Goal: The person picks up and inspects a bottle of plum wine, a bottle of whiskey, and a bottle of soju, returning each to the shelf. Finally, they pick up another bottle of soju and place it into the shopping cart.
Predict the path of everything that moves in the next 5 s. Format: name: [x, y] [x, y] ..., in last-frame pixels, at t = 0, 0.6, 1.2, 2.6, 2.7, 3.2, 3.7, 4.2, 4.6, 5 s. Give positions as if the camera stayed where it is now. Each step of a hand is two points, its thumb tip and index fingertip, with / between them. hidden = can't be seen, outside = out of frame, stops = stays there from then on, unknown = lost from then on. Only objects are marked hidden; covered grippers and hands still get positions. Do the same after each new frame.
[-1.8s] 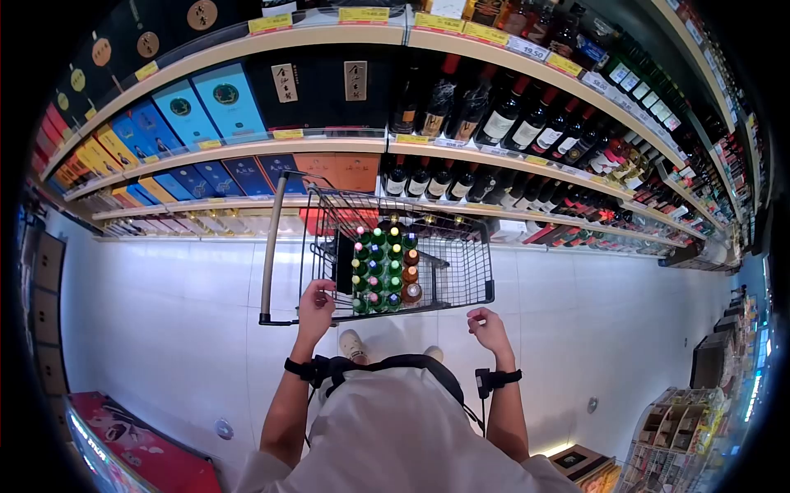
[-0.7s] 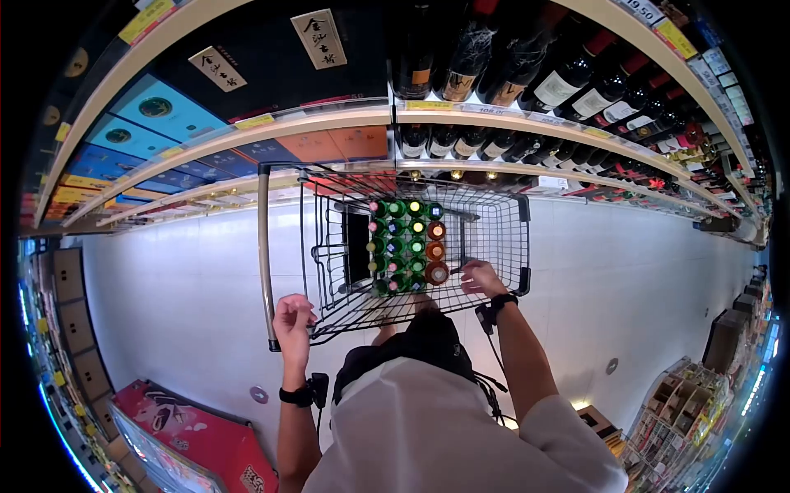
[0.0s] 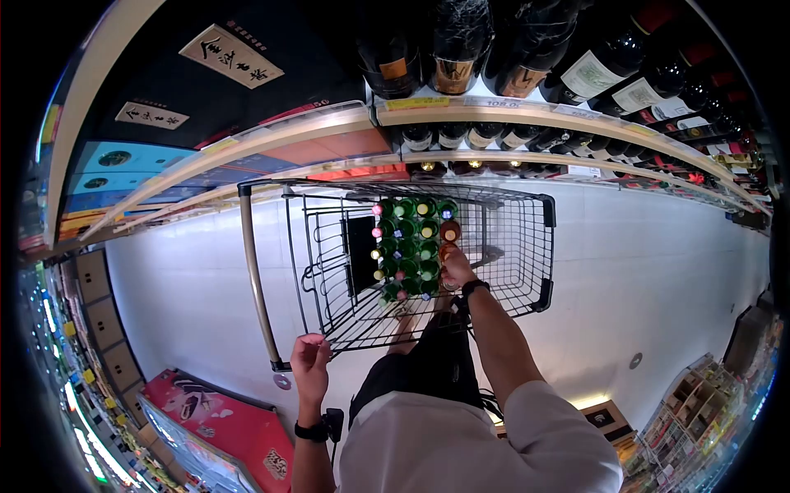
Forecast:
amber plum wine bottle with yellow cap and white label: [448, 253] [459, 253] [500, 269] outside outside outside outside [646, 490] [641, 479] [631, 418]
left hand: [325, 343]/[322, 339] [311, 351]/[308, 350] [289, 367]/[289, 365] outside outside outside outside [612, 492]/outside [613, 482]/[641, 473] [588, 450]/[603, 410]
right hand: [443, 259]/[441, 250] [461, 255]/[464, 262] [517, 279]/[532, 269] unknown

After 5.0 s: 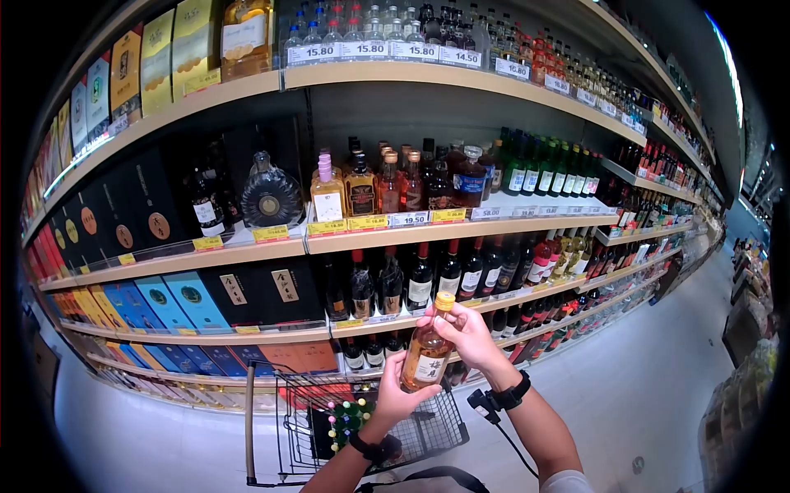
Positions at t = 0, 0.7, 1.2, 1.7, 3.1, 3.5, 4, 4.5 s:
amber plum wine bottle with yellow cap and white label: [428, 351] [472, 328] [526, 293] [555, 255] [502, 182] stops
left hand: [438, 388]/[412, 352] [488, 359]/[459, 332] [539, 320]/[514, 291] [558, 277]/[541, 251] [481, 242]/[478, 224] stops
right hand: [435, 319]/[427, 311] [484, 290]/[474, 288] [550, 264]/[538, 257] [579, 229]/[573, 226] [501, 158]/[506, 156] [504, 159]/[511, 161] [549, 210]/[546, 211] [526, 345]/[524, 345]

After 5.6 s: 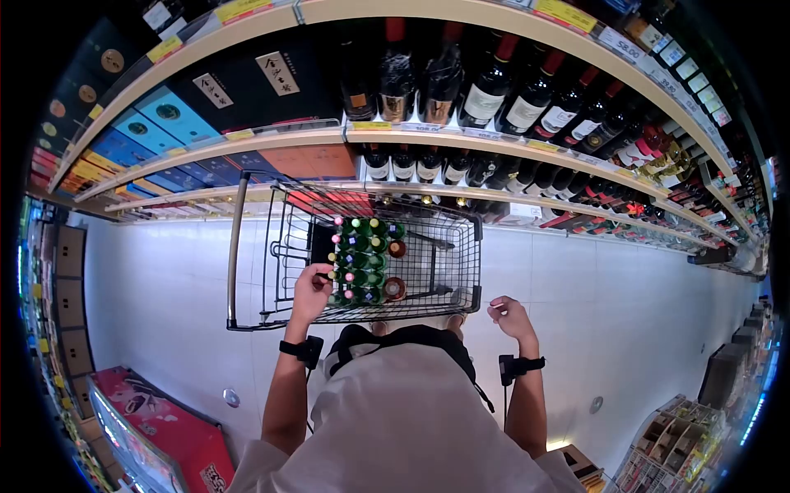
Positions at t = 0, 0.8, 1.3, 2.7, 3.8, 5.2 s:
amber plum wine bottle with yellow cap and blue tag: [396, 249] [396, 249] [397, 249] [474, 105] [279, 14] [200, 89]
left hand: [329, 284]/[331, 269] [321, 289]/[321, 278] [320, 306]/[319, 298] [467, 227]/[409, 100] [178, 126]/[304, 66] [256, 164]/[137, 164]
right hand: [490, 308]/[493, 304] [404, 269]/[406, 264] [388, 251]/[397, 243] unknown

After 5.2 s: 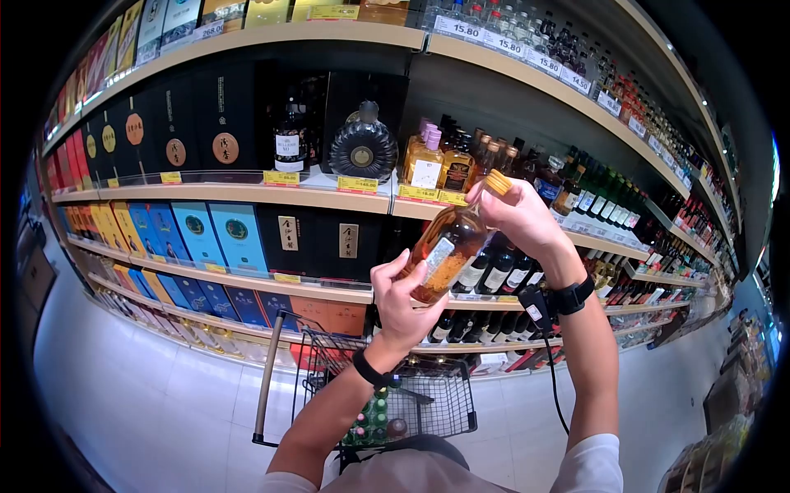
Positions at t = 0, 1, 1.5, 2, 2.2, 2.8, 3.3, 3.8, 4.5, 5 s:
amber plum wine bottle with yellow cap and blue tag: [447, 250] [540, 272] [617, 246] [603, 197] [588, 200] [580, 205] stops
left hand: [441, 287]/[420, 265] [550, 301]/[532, 274] [545, 245]/[546, 223] [533, 241]/[535, 226] [532, 242]/[534, 226] [533, 240]/[536, 225] [532, 238]/[535, 226] [533, 239]/[535, 226] [531, 240]/[537, 224] [493, 342]/[494, 334]
right hand: [480, 193]/[469, 198] [571, 234]/[564, 233] [636, 221]/[631, 218] [615, 177]/[614, 173] [599, 179]/[599, 175] [588, 185]/[587, 181] [598, 183]/[597, 181] [549, 334]/[546, 336] [520, 364]/[517, 364] [509, 389]/[508, 395]

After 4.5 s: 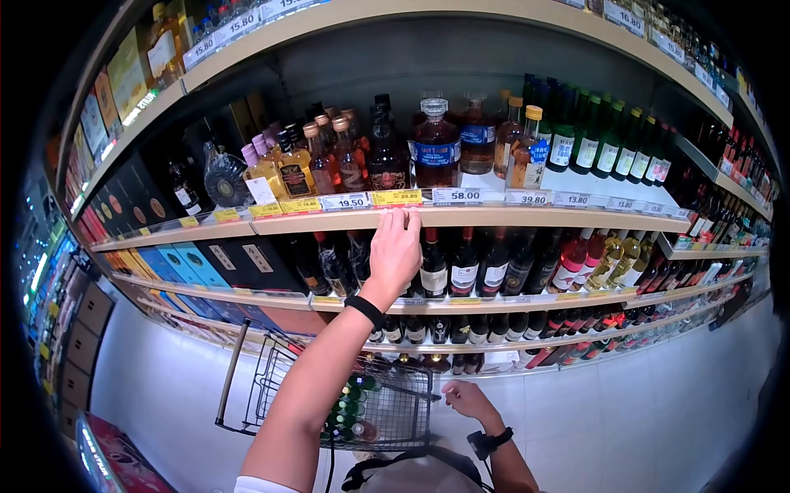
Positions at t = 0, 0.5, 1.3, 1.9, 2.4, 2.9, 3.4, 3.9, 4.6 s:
whiskey bottle with blue label and clear stopper: [363, 430] [363, 430] [363, 430] [363, 430] [363, 430] [364, 429] [369, 422] [363, 402] [292, 388]
left hand: [410, 236]/[414, 210] [382, 368]/[386, 360] [259, 430]/[260, 421] [253, 420]/[256, 422] [264, 417]/[266, 418] [261, 428]/[264, 429] [261, 424]/[262, 423] [257, 419]/[259, 418] [293, 430]/[296, 365]
right hand: [447, 395]/[446, 392] [444, 419]/[448, 425] [346, 444]/[356, 448] [370, 456]/[371, 455] [372, 425]/[372, 427] [365, 415]/[359, 423] [369, 411]/[366, 414] [346, 407]/[356, 397] [257, 394]/[267, 378]

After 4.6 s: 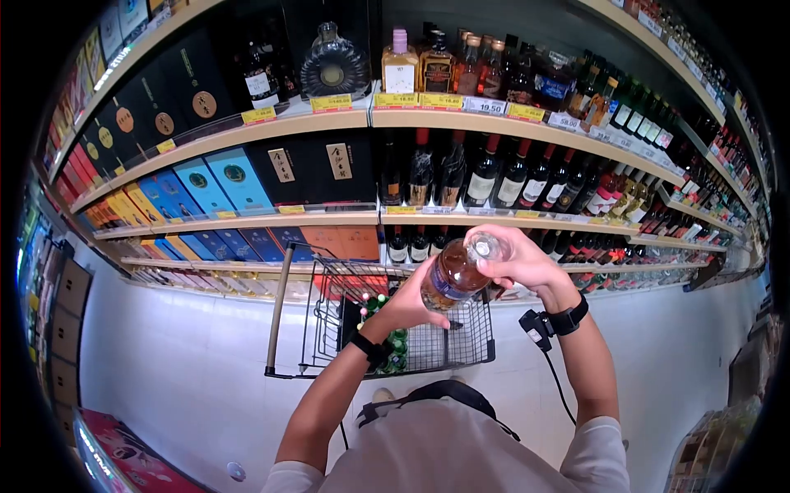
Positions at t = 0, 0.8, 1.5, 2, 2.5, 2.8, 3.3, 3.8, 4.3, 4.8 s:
whiskey bottle with blue label and clear stopper: [457, 274] [533, 230] [559, 223] [561, 212] [551, 215] [567, 190] [620, 109] [595, 85] [585, 89] [581, 94]
left hand: [450, 326]/[439, 256] [517, 279]/[529, 239] [560, 276]/[541, 227] [564, 251]/[521, 212] [542, 243]/[513, 212] [563, 226]/[535, 186] [522, 149]/[521, 127] [518, 141]/[514, 121] stops
right hand: [474, 265]/[469, 250] [542, 157]/[518, 145] [573, 154]/[546, 142] [579, 159]/[562, 158] [579, 193]/[580, 178] [580, 156]/[585, 157] [629, 80]/[634, 78] [601, 59]/[608, 58] [583, 69]/[590, 64] [577, 76]/[584, 71]

